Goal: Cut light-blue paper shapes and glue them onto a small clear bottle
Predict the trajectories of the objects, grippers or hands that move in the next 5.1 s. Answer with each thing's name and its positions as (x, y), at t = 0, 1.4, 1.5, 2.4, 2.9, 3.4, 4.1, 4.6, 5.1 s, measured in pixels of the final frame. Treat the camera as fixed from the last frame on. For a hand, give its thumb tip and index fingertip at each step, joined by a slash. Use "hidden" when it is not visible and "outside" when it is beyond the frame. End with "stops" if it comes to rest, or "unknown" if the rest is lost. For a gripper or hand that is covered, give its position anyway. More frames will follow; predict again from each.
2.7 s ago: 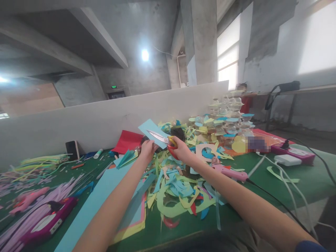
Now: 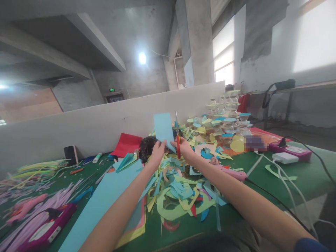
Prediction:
red and yellow scissors: (178, 137) (178, 137) (178, 137) (170, 143) (167, 148) stops
light-blue paper piece: (164, 130) (165, 139) (165, 139) (149, 123) (150, 125) (157, 127) (158, 129) (157, 128) (161, 133)
left hand: (168, 140)/(168, 142) (167, 140)/(168, 140) (167, 139)/(167, 139) (149, 130)/(147, 133) (149, 132)/(147, 135) (153, 134)/(150, 136) (154, 136)/(151, 137) (154, 136)/(150, 138) (157, 138)/(155, 142)
right hand: (169, 142)/(176, 142) (168, 142)/(175, 143) (168, 142)/(175, 143) (165, 144)/(171, 151) (163, 150)/(169, 159) (164, 146)/(170, 160) (163, 150)/(170, 161) (164, 153)/(170, 161) (163, 150)/(169, 162)

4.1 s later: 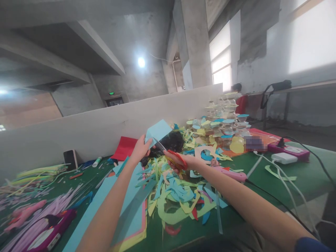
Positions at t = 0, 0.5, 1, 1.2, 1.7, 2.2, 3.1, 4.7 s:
red and yellow scissors: (167, 152) (168, 152) (168, 152) (168, 152) (168, 152) (171, 148) (175, 142) (175, 145)
light-blue paper piece: (158, 132) (157, 131) (161, 136) (162, 135) (165, 138) (164, 140) (164, 151) (118, 158)
left hand: (154, 139)/(151, 140) (153, 139)/(150, 141) (157, 141)/(155, 144) (157, 141)/(154, 145) (161, 143)/(158, 147) (164, 144)/(162, 152) (165, 143)/(170, 154) (120, 156)/(117, 155)

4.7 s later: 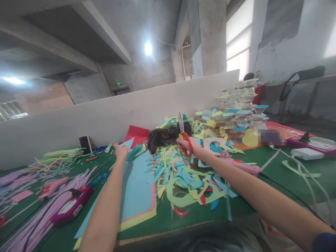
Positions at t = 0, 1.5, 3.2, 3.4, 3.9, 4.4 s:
red and yellow scissors: (183, 134) (200, 128) (191, 129) (189, 129) (183, 132) (188, 130)
light-blue paper piece: hidden (186, 146) (172, 132) (167, 133) (169, 131) (173, 130)
left hand: (129, 143)/(126, 142) (182, 146)/(178, 139) (173, 134)/(172, 133) (168, 134)/(167, 132) (172, 138)/(172, 135) (174, 133)/(174, 135)
right hand: (176, 141)/(180, 147) (192, 121)/(194, 131) (181, 135)/(185, 135) (180, 138)/(184, 134) (176, 139)/(181, 137) (178, 135)/(183, 135)

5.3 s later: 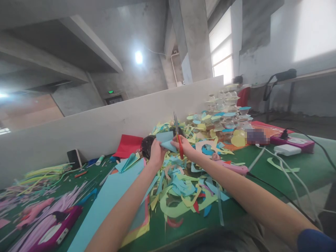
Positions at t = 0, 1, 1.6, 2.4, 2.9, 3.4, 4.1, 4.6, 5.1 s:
red and yellow scissors: (178, 137) (177, 136) (181, 136) (180, 137) (179, 138) (174, 142) (171, 147) stops
light-blue paper piece: (166, 141) (166, 141) (166, 142) (165, 141) (165, 140) (152, 132) (156, 133) stops
left hand: (164, 143)/(162, 139) (162, 139)/(161, 139) (165, 139)/(163, 139) (169, 142)/(168, 141) (168, 142)/(166, 144) (153, 134)/(152, 138) (157, 136)/(155, 139) (158, 137)/(155, 139) (159, 137)/(156, 139)
right hand: (169, 142)/(175, 141) (170, 143)/(176, 141) (170, 142)/(175, 141) (168, 143)/(176, 142) (167, 144)/(175, 144) (165, 142)/(174, 150) (165, 149)/(175, 156) (167, 149)/(175, 156) (168, 149)/(176, 157)

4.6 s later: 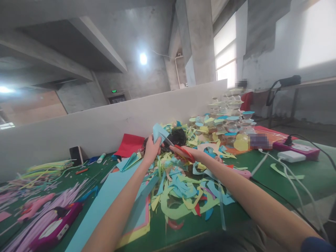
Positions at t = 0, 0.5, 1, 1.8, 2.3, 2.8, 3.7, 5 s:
red and yellow scissors: (175, 147) (175, 147) (176, 147) (175, 147) (176, 147) (175, 146) (179, 150) (181, 163)
light-blue paper piece: (159, 133) (160, 133) (160, 134) (160, 134) (163, 135) (165, 135) (158, 152) (159, 165)
left hand: (161, 137)/(158, 139) (162, 138)/(159, 139) (162, 138)/(159, 139) (162, 138)/(159, 140) (165, 139)/(163, 144) (167, 139)/(165, 147) (164, 150)/(161, 151) (153, 166)/(156, 169)
right hand: (170, 150)/(178, 157) (171, 149)/(178, 158) (171, 151)/(178, 157) (170, 148)/(180, 158) (170, 149)/(180, 157) (171, 148)/(180, 156) (174, 154)/(186, 157) (167, 158)/(167, 160)

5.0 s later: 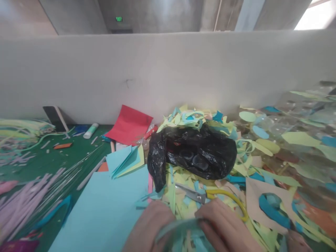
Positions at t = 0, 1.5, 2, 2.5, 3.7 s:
light-blue paper piece: (180, 228) hidden hidden hidden (219, 223)
left hand: (165, 224)/(170, 224) (120, 161)/(128, 152) unknown
right hand: (201, 224)/(198, 225) outside outside outside (199, 235)/(193, 232)

